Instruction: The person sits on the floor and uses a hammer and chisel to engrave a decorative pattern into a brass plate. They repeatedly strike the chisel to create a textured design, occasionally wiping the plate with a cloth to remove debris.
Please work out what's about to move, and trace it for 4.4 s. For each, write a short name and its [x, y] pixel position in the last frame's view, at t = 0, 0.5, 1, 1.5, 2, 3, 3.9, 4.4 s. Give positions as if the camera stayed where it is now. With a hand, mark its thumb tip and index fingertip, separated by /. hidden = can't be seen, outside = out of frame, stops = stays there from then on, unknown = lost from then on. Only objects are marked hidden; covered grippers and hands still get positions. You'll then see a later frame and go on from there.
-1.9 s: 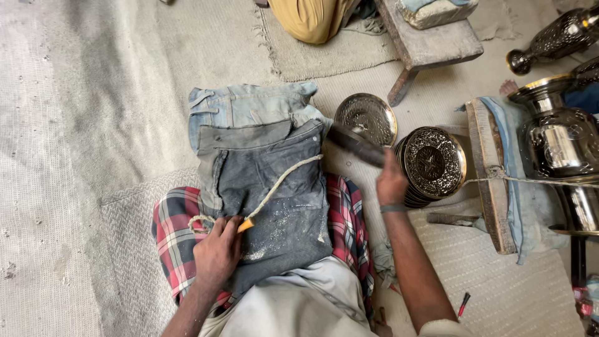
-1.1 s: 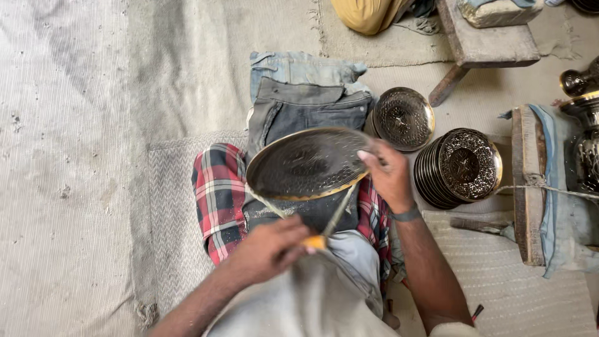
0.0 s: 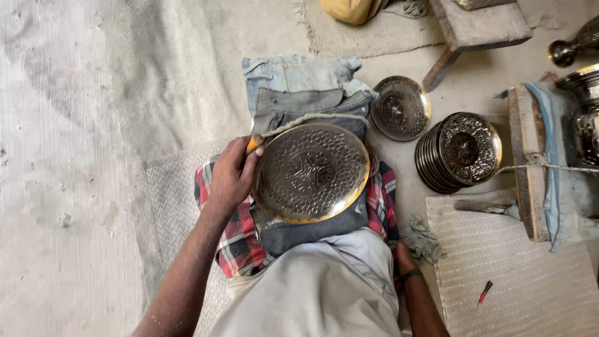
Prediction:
orange-handled chisel: [254, 144] [241, 162] [245, 142] [256, 143] [246, 139] [258, 141] [245, 134] [255, 124]
pale twisted rope: [318, 116] [319, 120] [313, 107] [314, 113] [307, 112] [315, 116] stops
crumpled grey wiping cloth: [422, 240] [415, 239] [421, 181] [316, 155] [306, 223] [295, 208] [410, 235] [416, 254]
left hand: [261, 150]/[257, 139] [251, 166]/[251, 162] [254, 145]/[256, 135] [267, 149]/[267, 142] [259, 145]/[263, 141] [269, 143]/[258, 145] [251, 137]/[247, 129] [266, 133]/[256, 128]
right hand: [376, 247]/[386, 239] [397, 244]/[427, 230] [423, 195]/[431, 186] [322, 146]/[335, 125] [320, 219]/[303, 214] [298, 215]/[283, 207] [412, 235]/[414, 214] [373, 138]/[381, 130]

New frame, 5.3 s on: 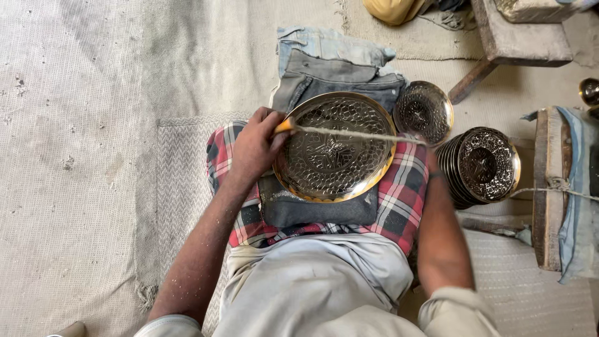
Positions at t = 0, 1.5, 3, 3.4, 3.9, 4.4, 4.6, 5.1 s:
large engraved brass plate: [334, 147] [322, 149] [311, 132] stops
orange-handled chisel: [284, 126] [294, 114] [313, 163] [322, 168] [327, 164] stops
pale twisted rope: [356, 135] [353, 130] [336, 101] stops
wooden bar mallet: hidden hidden hidden [430, 201] [387, 160] [403, 146] [398, 157] [402, 154]
left hand: [289, 132]/[284, 117] [287, 114]/[291, 97] [321, 180]/[312, 158] [326, 186]/[318, 157] [330, 183]/[325, 153] stops
right hand: [411, 135]/[405, 136] [391, 148]/[390, 146] [386, 253]/[392, 245] [422, 227]/[437, 201] [417, 197]/[416, 155] [431, 198]/[420, 153] [434, 202]/[415, 163] [430, 207]/[417, 164]

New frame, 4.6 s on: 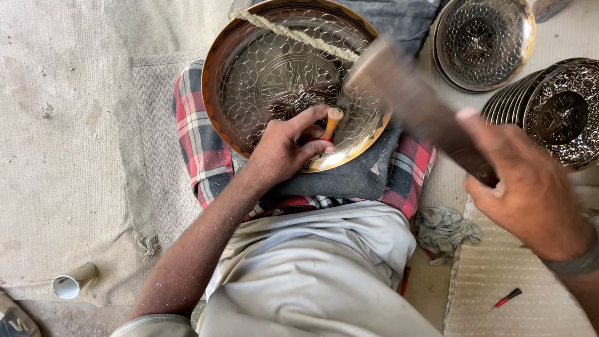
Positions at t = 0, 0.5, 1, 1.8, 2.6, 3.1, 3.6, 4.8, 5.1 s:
orange-handled chisel: [331, 125] [333, 126] [334, 128] [334, 129] [324, 128] [324, 130] [316, 132] [308, 131] [306, 135]
wooden bar mallet: [431, 117] [439, 110] [439, 114] [456, 104] [459, 100] [405, 136] [405, 132] [414, 107] [392, 137]
left hand: [331, 151]/[329, 111] [331, 151]/[331, 110] [332, 152]/[335, 110] [329, 152]/[337, 111] [323, 151]/[324, 111] [321, 150]/[326, 112] [313, 156]/[312, 117] [308, 154]/[305, 116] [307, 158]/[304, 118]
right hand: [474, 179]/[453, 130] [468, 183]/[458, 129] [448, 176]/[465, 115] [449, 178]/[463, 122] [437, 166]/[484, 99] [447, 182]/[453, 124] [446, 172]/[446, 121] [430, 170]/[431, 112] [434, 180]/[430, 123]

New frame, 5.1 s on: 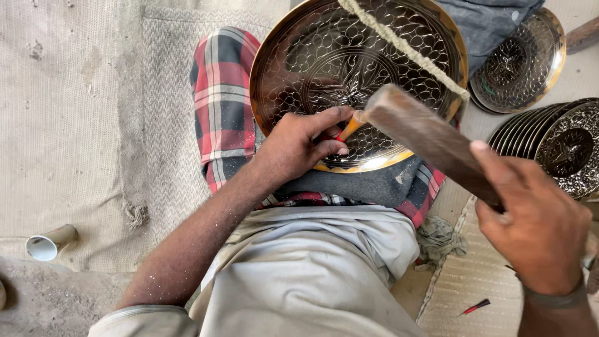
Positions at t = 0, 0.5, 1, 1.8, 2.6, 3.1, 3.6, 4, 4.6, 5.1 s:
orange-handled chisel: [350, 128] [353, 128] [329, 103] [366, 107] [366, 110] stops
wooden bar mallet: [440, 148] [465, 127] [513, 137] [544, 115] [459, 127] [479, 117] [519, 130] [448, 139] [491, 135] [487, 130]
left hand: [345, 152]/[353, 109] [347, 152]/[354, 111] [329, 134]/[322, 91] [356, 129]/[378, 87] [354, 128]/[380, 90] [352, 128]/[380, 93] [354, 129]/[385, 94] [353, 131]/[385, 98] [351, 129]/[385, 96] [348, 130]/[382, 95]
right hand: [471, 198]/[492, 142] [466, 185]/[498, 127] [460, 193]/[496, 164] [459, 162]/[498, 129] [457, 162]/[486, 138] [458, 163]/[485, 138] [458, 172]/[486, 150] [446, 180]/[477, 157] [443, 182]/[475, 156] [445, 175]/[485, 148]

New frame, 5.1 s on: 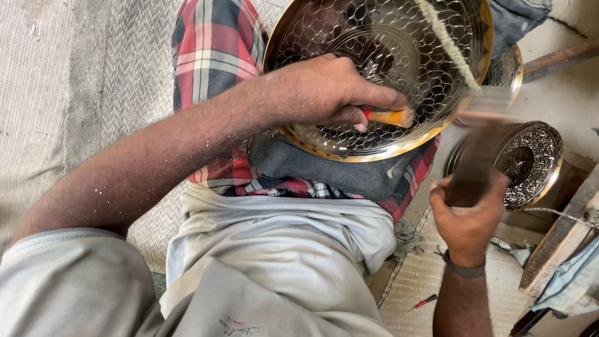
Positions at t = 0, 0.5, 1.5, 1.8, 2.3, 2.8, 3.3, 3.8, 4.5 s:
orange-handled chisel: [387, 117] [382, 118] [383, 122] [382, 125] [383, 128] [382, 129] [379, 127] [375, 115] [370, 117]
wooden bar mallet: [479, 150] [517, 182] [502, 170] [463, 164] [457, 166] [480, 166] [430, 164] [452, 151] [425, 159]
left hand: [367, 132]/[411, 103] [364, 132]/[405, 105] [362, 133]/[406, 111] [360, 134]/[406, 115] [361, 136]/[403, 120] [361, 137]/[407, 120] [355, 134]/[402, 118] [353, 126]/[397, 102] [346, 128]/[393, 107]
right hand: [435, 187]/[477, 166] [439, 183]/[464, 177] [425, 198]/[454, 181] [425, 198]/[466, 180] [423, 199]/[460, 180] [426, 196]/[472, 181] [414, 198]/[447, 179] [427, 183]/[472, 156] [413, 194]/[449, 173]

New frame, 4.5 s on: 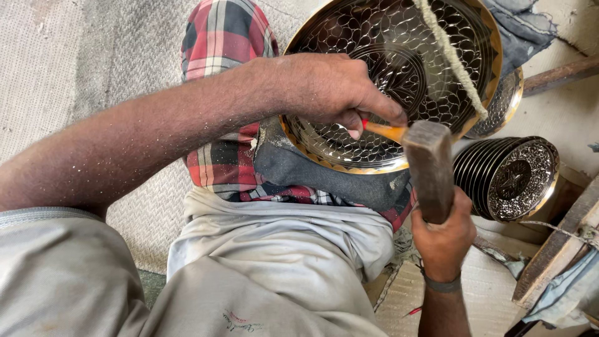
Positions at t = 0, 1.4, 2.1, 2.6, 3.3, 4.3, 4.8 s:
orange-handled chisel: [386, 131] [379, 138] [377, 143] [374, 146] [334, 106] [331, 110] [334, 115]
wooden bar mallet: [431, 172] [475, 188] [423, 182] [476, 202] [513, 220] [440, 102] [419, 126]
left hand: [361, 140]/[409, 123] [356, 146]/[408, 135] [351, 147]/[401, 142] [351, 149]/[397, 146] [343, 133]/[337, 91] [335, 132]/[331, 94] [336, 134]/[332, 99]
right hand: [417, 205]/[455, 188] [418, 205]/[456, 192] [414, 207]/[439, 196] [414, 206]/[450, 193] [440, 190]/[507, 183] [474, 181]/[485, 113] [488, 179]/[471, 122]

